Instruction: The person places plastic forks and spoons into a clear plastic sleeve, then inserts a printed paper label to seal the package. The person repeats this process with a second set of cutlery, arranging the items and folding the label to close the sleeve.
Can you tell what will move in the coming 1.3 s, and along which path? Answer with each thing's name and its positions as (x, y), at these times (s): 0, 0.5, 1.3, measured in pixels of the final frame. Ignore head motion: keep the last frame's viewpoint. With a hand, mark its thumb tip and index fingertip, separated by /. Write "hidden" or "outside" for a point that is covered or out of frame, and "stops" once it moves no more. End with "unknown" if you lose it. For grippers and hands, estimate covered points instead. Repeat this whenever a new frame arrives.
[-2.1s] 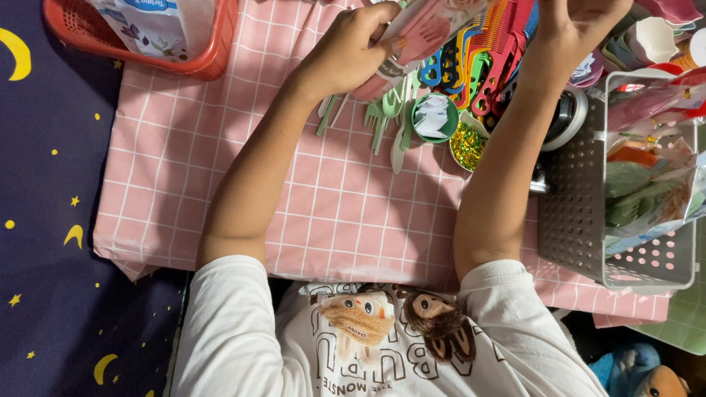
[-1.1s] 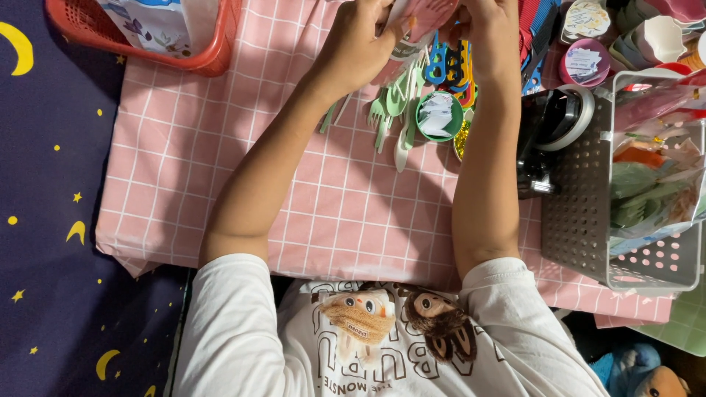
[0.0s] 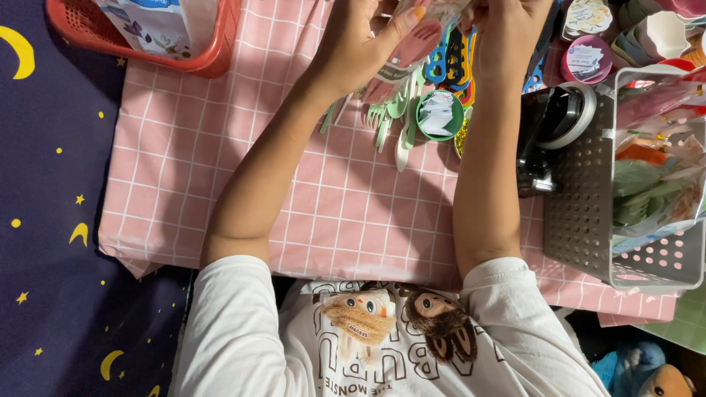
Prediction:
clear packet of pink cutlery with paper label: (410, 42) (395, 39) (392, 31)
left hand: (421, 11)/outside outside outside/(355, 2)

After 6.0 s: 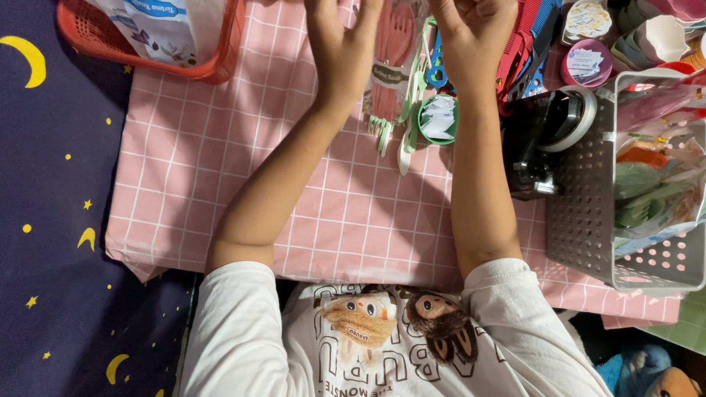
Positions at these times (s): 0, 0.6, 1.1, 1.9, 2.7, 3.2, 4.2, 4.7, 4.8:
clear packet of pink cutlery with paper label: hidden (367, 70) (359, 73) (373, 122) (382, 130) (387, 133) (398, 141) stops

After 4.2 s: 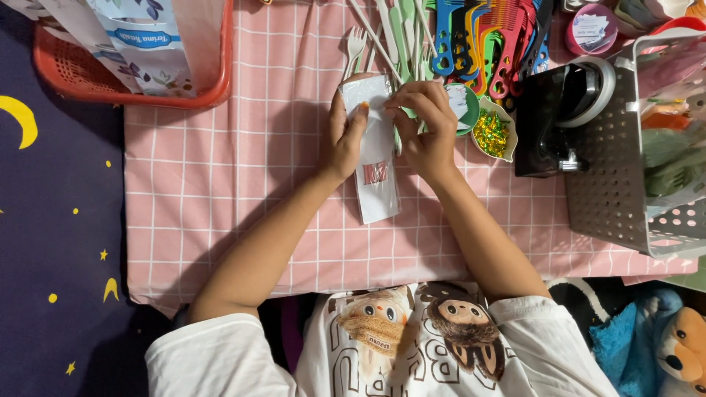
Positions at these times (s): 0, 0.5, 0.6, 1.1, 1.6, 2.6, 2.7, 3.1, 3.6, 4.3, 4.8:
clear packet of pink cutlery with paper label: (373, 149) (369, 148) (368, 148) (369, 147) (369, 148) (364, 147) (365, 147) (366, 146) (380, 150) (576, 166) outside
left hand: (362, 109)/(356, 78) (362, 104)/(362, 79) (361, 103)/(363, 79) (360, 102)/(360, 76) (360, 103)/(360, 79) (354, 101)/(354, 77) (353, 101)/(353, 77) (353, 103)/(354, 78) (341, 122)/(351, 58) (387, 123)/(380, 70) (374, 114)/(372, 79)
right hand: (390, 104)/(389, 106) (377, 106)/(376, 109) (376, 108)/(375, 110) (376, 111)/(375, 113) (380, 103)/(376, 104) (377, 121)/(366, 119) (382, 127)/(368, 124) (393, 128)/(364, 126) (356, 158)/(374, 115) unknown

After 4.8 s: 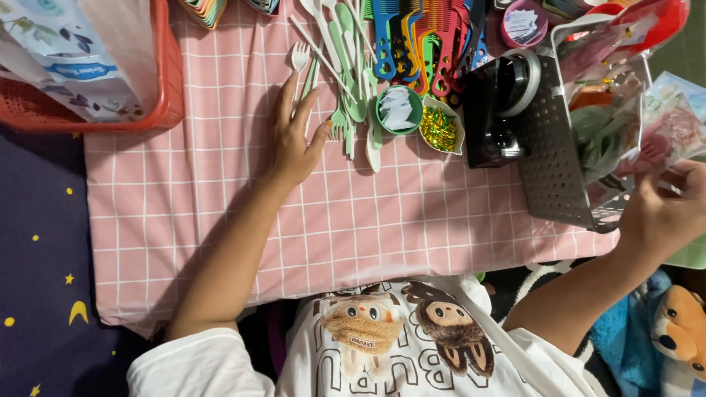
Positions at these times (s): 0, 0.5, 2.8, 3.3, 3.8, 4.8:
clear packet of pink cutlery with paper label: (660, 149) (587, 179) stops
right hand: (653, 161)/(660, 171) (663, 198)/(650, 189) (354, 173)/(349, 159) (353, 175)/(346, 160) (350, 174)/(343, 159) (373, 152)/(362, 151)

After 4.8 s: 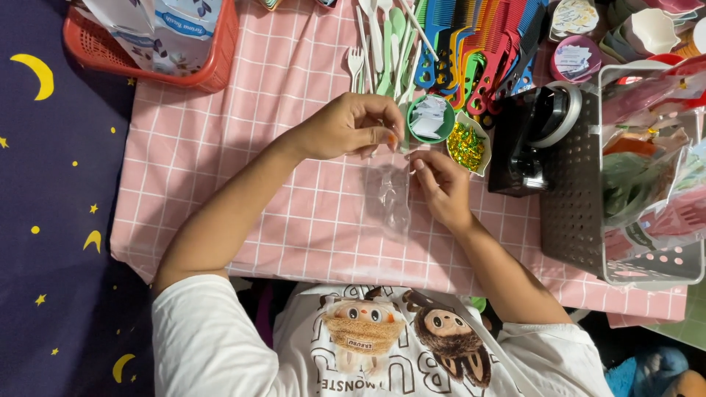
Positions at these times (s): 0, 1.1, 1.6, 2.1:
left hand: (398, 131)/(399, 130) (399, 149)/(406, 120) (403, 161)/(413, 138) (403, 156)/(412, 142)
right hand: (418, 161)/(407, 158) (418, 157)/(417, 144) (413, 156)/(415, 152) (418, 162)/(416, 165)

